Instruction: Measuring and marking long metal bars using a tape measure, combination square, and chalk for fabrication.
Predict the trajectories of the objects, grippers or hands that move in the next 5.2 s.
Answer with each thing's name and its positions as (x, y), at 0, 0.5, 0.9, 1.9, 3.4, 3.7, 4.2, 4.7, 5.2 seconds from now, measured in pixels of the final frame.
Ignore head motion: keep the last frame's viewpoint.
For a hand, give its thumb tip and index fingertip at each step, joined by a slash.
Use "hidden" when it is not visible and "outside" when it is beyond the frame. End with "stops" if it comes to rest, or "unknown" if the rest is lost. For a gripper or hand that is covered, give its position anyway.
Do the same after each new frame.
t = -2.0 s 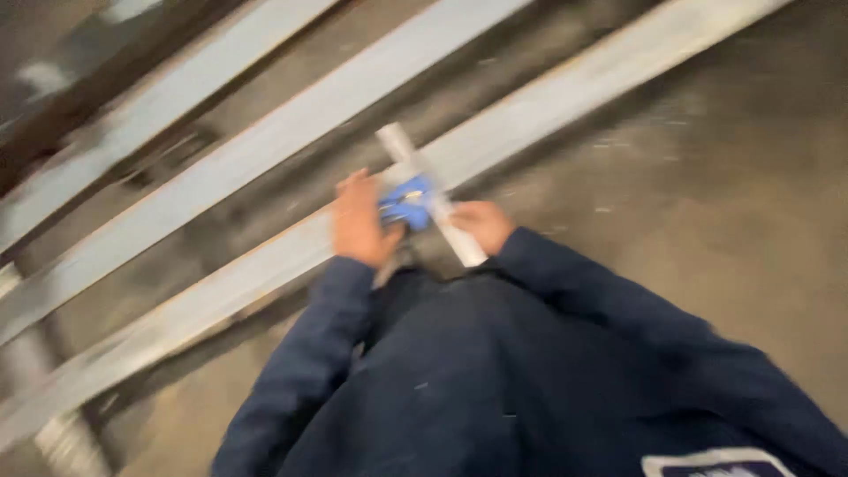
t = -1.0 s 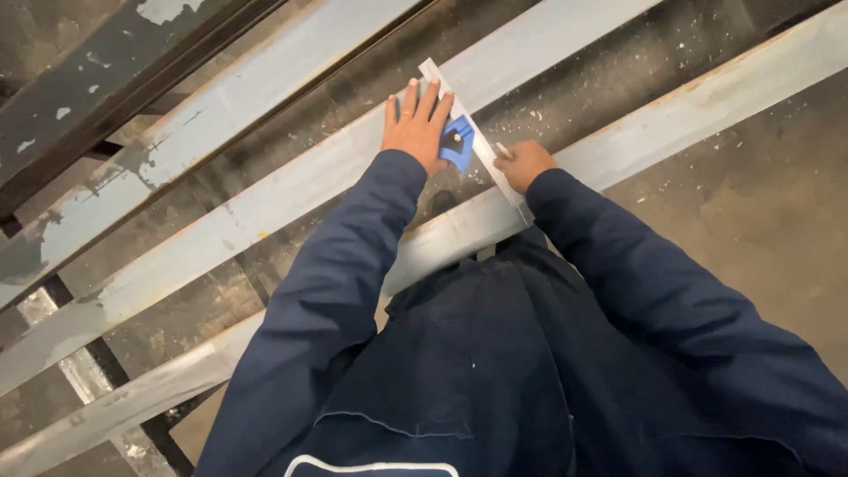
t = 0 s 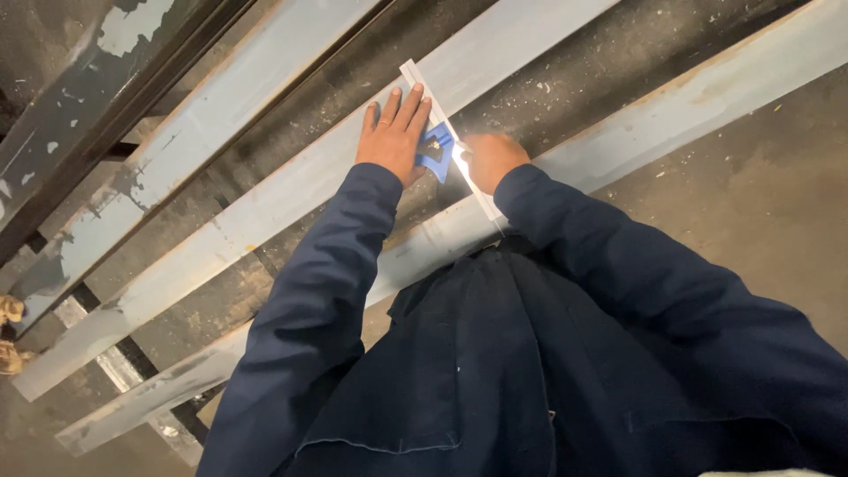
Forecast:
combination square with blue head: (444, 147) (442, 145) (442, 146) (440, 147) (412, 203) (370, 225) (337, 259) (228, 131) (220, 94)
white chalk stick: hidden hidden (470, 110) (425, 61) (458, 209) (466, 185) (504, 182) (536, 179) (490, 52)
left hand: (421, 170)/(426, 100) (421, 172)/(427, 100) (416, 170)/(427, 102) (415, 169)/(423, 102) (407, 228)/(393, 194) (389, 238)/(368, 240) (363, 263)/(345, 259) (251, 152)/(223, 147) (227, 122)/(216, 111)
right hand: (467, 152)/(463, 145) (458, 140)/(444, 123) (462, 120)/(461, 116) (434, 62)/(428, 62) (451, 223)/(447, 210) (457, 188)/(474, 196) (528, 187)/(534, 194) (553, 169)/(540, 171) (505, 38)/(512, 34)

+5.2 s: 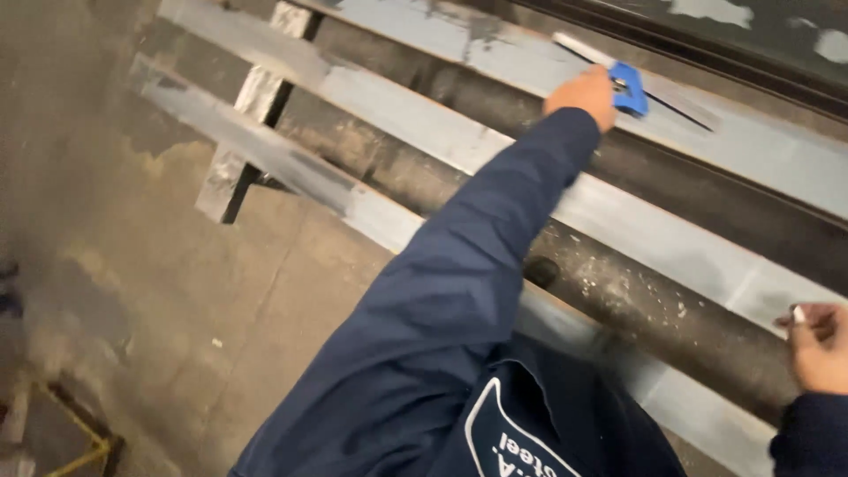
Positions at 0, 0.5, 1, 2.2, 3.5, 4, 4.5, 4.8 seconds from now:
combination square with blue head: (627, 87) (628, 108) (646, 104) (632, 96) (632, 96) (632, 96) (632, 96) hidden
white chalk stick: (798, 315) (777, 172) (758, 118) (711, 131) (711, 131) (711, 131) (711, 131) hidden
left hand: (599, 103)/(598, 85) (626, 135)/(600, 110) (647, 130)/(615, 113) (580, 227)/(555, 233) outside outside outside outside
right hand: (795, 310)/(808, 316) (773, 186)/(786, 170) (769, 128)/(764, 119) (721, 312)/(723, 317) outside outside outside outside

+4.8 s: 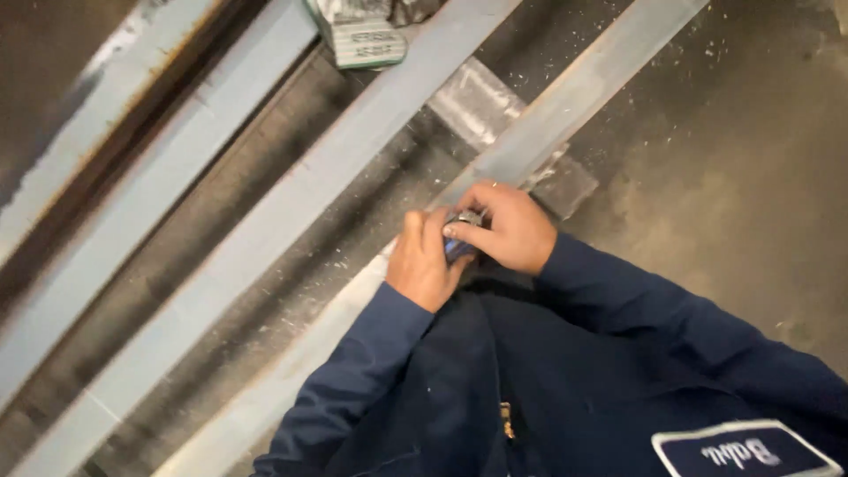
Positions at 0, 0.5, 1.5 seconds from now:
blue tape measure with yellow blade: (458, 237) (640, 190) (468, 235)
left hand: (469, 260)/(448, 208) (560, 239)/(548, 207) (354, 286)/(329, 304)
right hand: (451, 229)/(458, 210) (560, 207)/(568, 207) outside

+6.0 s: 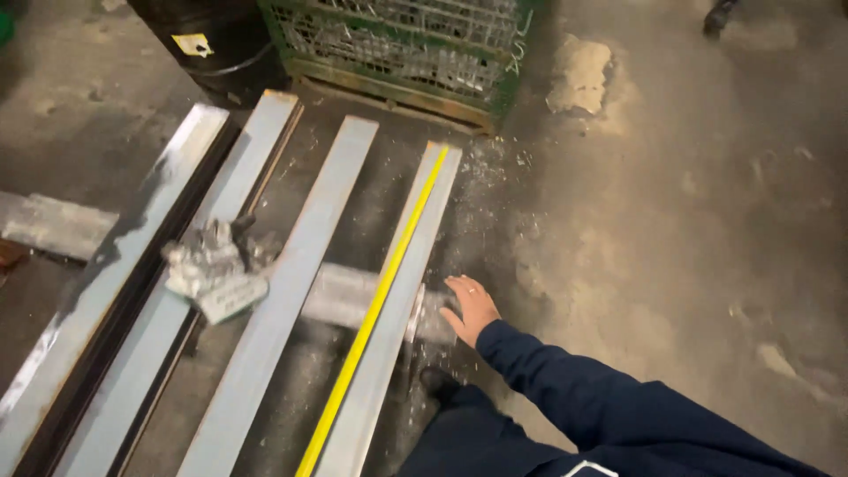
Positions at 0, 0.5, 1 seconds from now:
right hand: (442, 308)/(446, 281) outside/(415, 468) outside

